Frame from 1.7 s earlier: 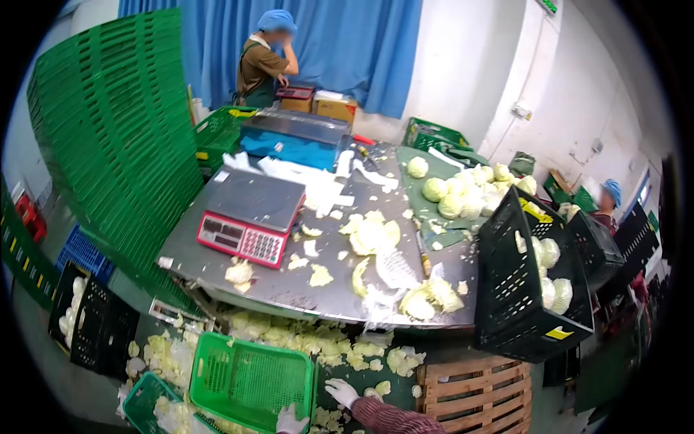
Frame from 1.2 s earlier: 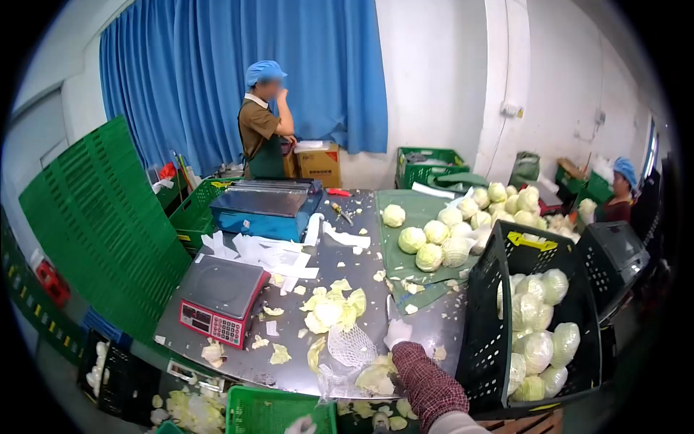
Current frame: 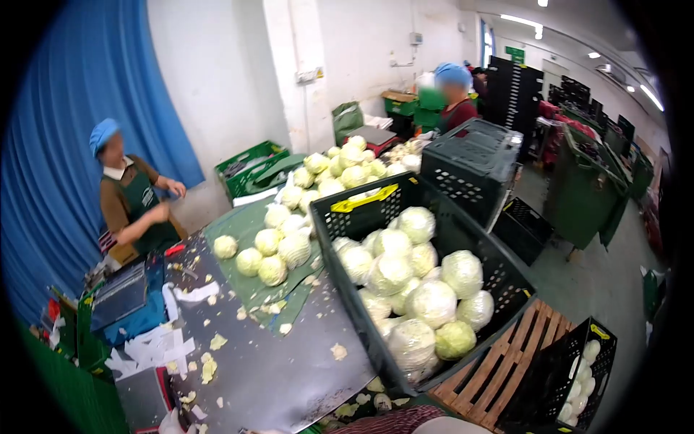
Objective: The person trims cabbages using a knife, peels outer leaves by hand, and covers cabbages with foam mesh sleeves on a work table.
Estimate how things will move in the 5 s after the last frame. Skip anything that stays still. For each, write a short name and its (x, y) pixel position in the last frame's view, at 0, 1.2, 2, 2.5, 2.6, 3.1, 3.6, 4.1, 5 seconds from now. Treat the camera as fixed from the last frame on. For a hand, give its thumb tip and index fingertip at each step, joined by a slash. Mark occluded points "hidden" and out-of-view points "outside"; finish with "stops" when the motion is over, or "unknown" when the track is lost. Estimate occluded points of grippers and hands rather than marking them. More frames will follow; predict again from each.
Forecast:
black crate with yellow handles: (418, 282) (411, 302) (393, 299) (393, 306) (392, 296) (411, 267) (399, 263) (391, 253) (367, 266)
unwrapped green cabbage: (454, 340) (454, 340) (437, 367) (316, 310) (316, 318) (318, 344) (307, 331) (319, 322) (268, 350)
left hand: (191, 426)/(175, 410) (326, 336)/(313, 306) (425, 376)/(452, 359) (313, 325)/(302, 305) (297, 336)/(295, 315) (317, 361)/(296, 335) (300, 343)/(290, 324) (313, 331)/(304, 319) (254, 357)/(265, 348)
right hand: outside (516, 316)/(509, 319) (444, 302)/(438, 304) (450, 278)/(445, 279) (454, 260)/(448, 262) (455, 229)/(452, 235) (463, 231)/(460, 239) (480, 243)/(476, 252) (477, 275)/(485, 287)

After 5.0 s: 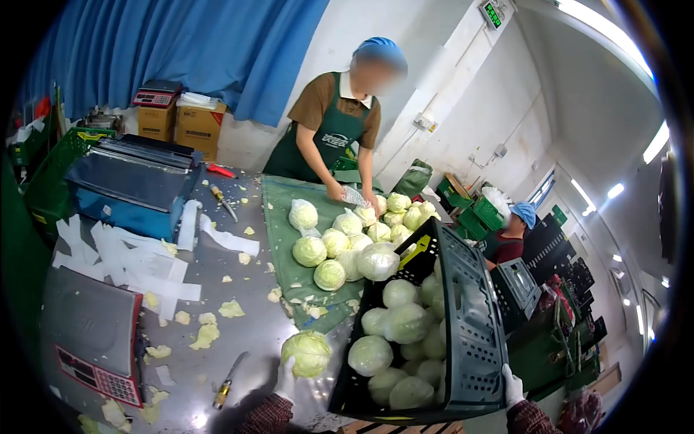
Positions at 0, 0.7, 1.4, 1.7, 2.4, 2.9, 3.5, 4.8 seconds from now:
curved knife with yellow handle: (229, 379) (229, 379) (261, 380) (246, 397) (254, 394) (270, 412) (255, 382) (267, 363)
unwrapped green cabbage: (306, 354) (187, 359) (212, 396) (227, 402) (228, 394) (236, 403) (234, 391) (221, 400)
left hand: (293, 357)/(298, 348) (157, 373)/(189, 357) (200, 409)/(200, 397) (244, 420)/(209, 390) (247, 408)/(213, 378) (260, 413)/(224, 380) (257, 411)/(224, 373) (222, 402)/(214, 391)
right hand: (504, 368)/(497, 378) (251, 410)/(249, 390) (265, 399)/(270, 388) (257, 414)/(257, 403) (268, 412)/(269, 398) (270, 422)/(276, 415) (255, 402)/(263, 391) (265, 378)/(278, 363)

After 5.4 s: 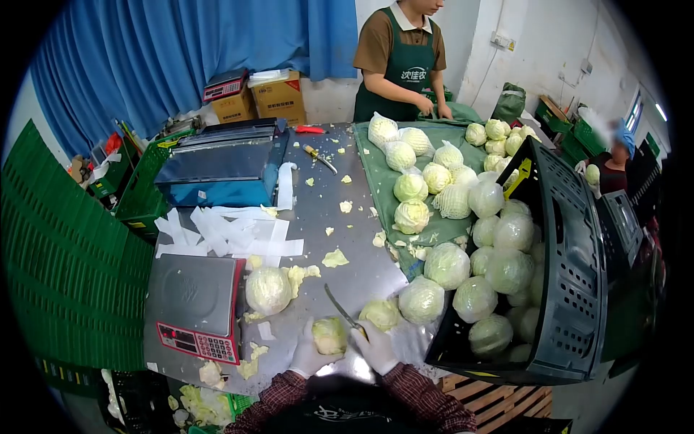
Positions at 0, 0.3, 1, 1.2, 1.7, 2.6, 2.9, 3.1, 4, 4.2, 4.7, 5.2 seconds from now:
curved knife with yellow handle: (345, 312) (337, 343) (363, 314) (343, 329) (341, 351) (336, 342) (380, 315) (328, 342) (373, 310) (377, 320) (384, 331) (385, 319)
unwrapped green cabbage: (329, 334) (331, 336) (330, 341) (322, 346) (335, 338) (323, 355) (328, 361) (326, 360) (301, 345) (297, 350) (326, 325) (307, 349)
bunch of outer cabbage leaves: (380, 315) (380, 315) (378, 316) (374, 320) (374, 320) (374, 320) (364, 331) (373, 321) (360, 332) (366, 333) stops
left hand: (342, 356)/(312, 320) (341, 356)/(313, 317) (341, 362)/(310, 327) (340, 365)/(306, 334) (345, 356)/(317, 327) (337, 365)/(305, 334) (337, 379)/(312, 346) (341, 379)/(314, 345) (282, 355)/(293, 319) (262, 339)/(305, 322) (321, 341)/(304, 302) (284, 373)/(302, 314)
right hand: (349, 334)/(351, 323) (346, 361)/(351, 354) (353, 329)/(369, 311) (337, 355)/(350, 333) (353, 365)/(360, 361) (340, 363)/(349, 347) (370, 336)/(384, 313) (331, 367)/(341, 345) (354, 337)/(367, 313) (360, 339)/(369, 319) (350, 348)/(374, 306) (371, 332)/(379, 315)

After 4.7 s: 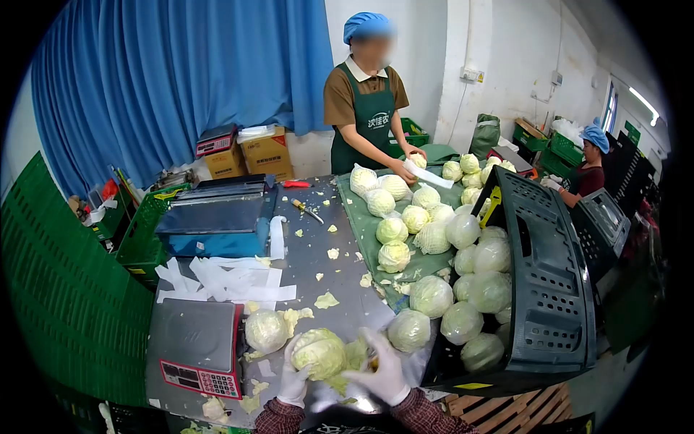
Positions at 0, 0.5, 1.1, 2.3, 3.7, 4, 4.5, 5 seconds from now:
curved knife with yellow handle: (370, 353) (373, 346) (366, 343) (345, 372) (332, 334) (380, 332) (326, 377) (360, 348)
unwrapped green cabbage: (319, 354) (303, 372) (323, 361) (341, 366) (304, 363) (298, 363) (312, 360) (307, 364)
left hand: (315, 366)/(299, 336) (283, 392)/(296, 343) (326, 381)/(307, 337) (353, 379)/(324, 353) (268, 360)/(303, 344) (297, 368)/(285, 345) (327, 379)/(291, 337) (308, 371)/(284, 338)
right hand: (341, 369)/(358, 331) (360, 357)/(367, 343) (357, 376)/(362, 341) (353, 385)/(364, 387) (315, 342)/(317, 319) (360, 346)/(372, 333) (341, 390)/(353, 384) (355, 371)/(361, 355)

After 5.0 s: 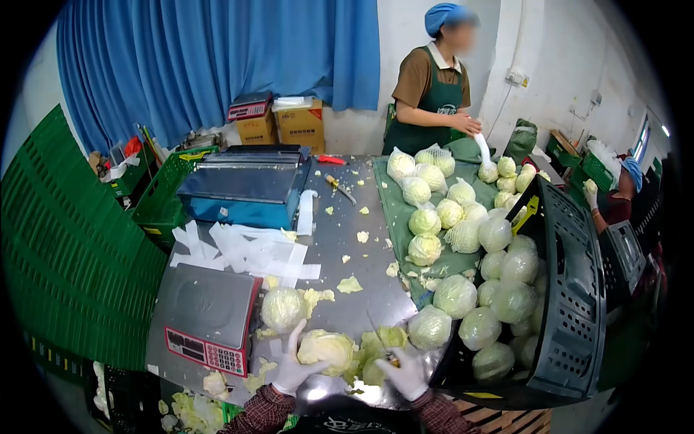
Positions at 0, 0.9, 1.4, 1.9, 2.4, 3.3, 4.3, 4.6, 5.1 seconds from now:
curved knife with yellow handle: (382, 342) (343, 312) (364, 320) (320, 311) (367, 343) (364, 356) (343, 340) (380, 330) (353, 374)
unwrapped green cabbage: (326, 353) (272, 305) (249, 233) (266, 240) stops
plastic-wrapped cabbage: (284, 309) (284, 309) (284, 309) (287, 307) (338, 361) (354, 352) (330, 366) (333, 364) (346, 363)
left hand: (329, 362)/(307, 322) (236, 298)/(268, 282) (262, 242)/(243, 220) (291, 318)/(282, 281) (344, 382)/(310, 341) (364, 371)/(336, 337) (343, 388)/(313, 353) (339, 375)/(314, 346) (356, 385)/(332, 347)
right hand: (373, 365)/(382, 349) (341, 328)/(329, 327) (354, 323)/(351, 319) (310, 318)/(310, 316) (366, 357)/(365, 350) (373, 372)/(380, 371) (344, 363)/(353, 348) (377, 345)/(386, 338) (362, 395)/(368, 385)

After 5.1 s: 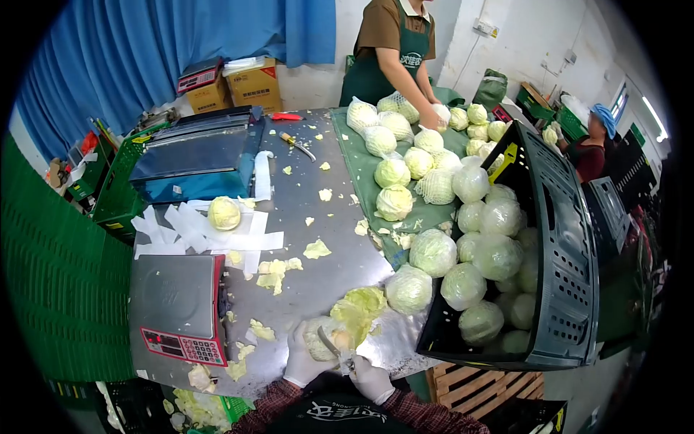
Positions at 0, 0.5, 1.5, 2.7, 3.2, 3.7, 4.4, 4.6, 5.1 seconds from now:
curved knife with yellow handle: (334, 349) (345, 343) (331, 337) (324, 307) (336, 293) (361, 246) (351, 284) (349, 304) (319, 310)
plastic-wrapped cabbage: (324, 339) (321, 338) (302, 351) (284, 355) (292, 338) (307, 322) (259, 325) (287, 328) (301, 334)
white foam mesh sleeve with plastic film: hidden hidden hidden (289, 339) (306, 323) (331, 315) (319, 320) (329, 342) hidden
left hand: (339, 361)/(306, 323) (337, 354)/(300, 325) (311, 375)/(277, 339) (294, 365)/(259, 336) (264, 339)/(282, 316) (271, 306)/(303, 279) (224, 329)/(246, 301) (276, 335)/(277, 320) (301, 359)/(269, 316)
right hand: (347, 371)/(351, 359) (349, 360)/(356, 351) (324, 359)/(332, 343) (313, 341)/(312, 334) (329, 351)/(312, 318) (359, 325)/(335, 281) (349, 307)/(357, 298) (341, 326)/(349, 306) (310, 341)/(324, 315)

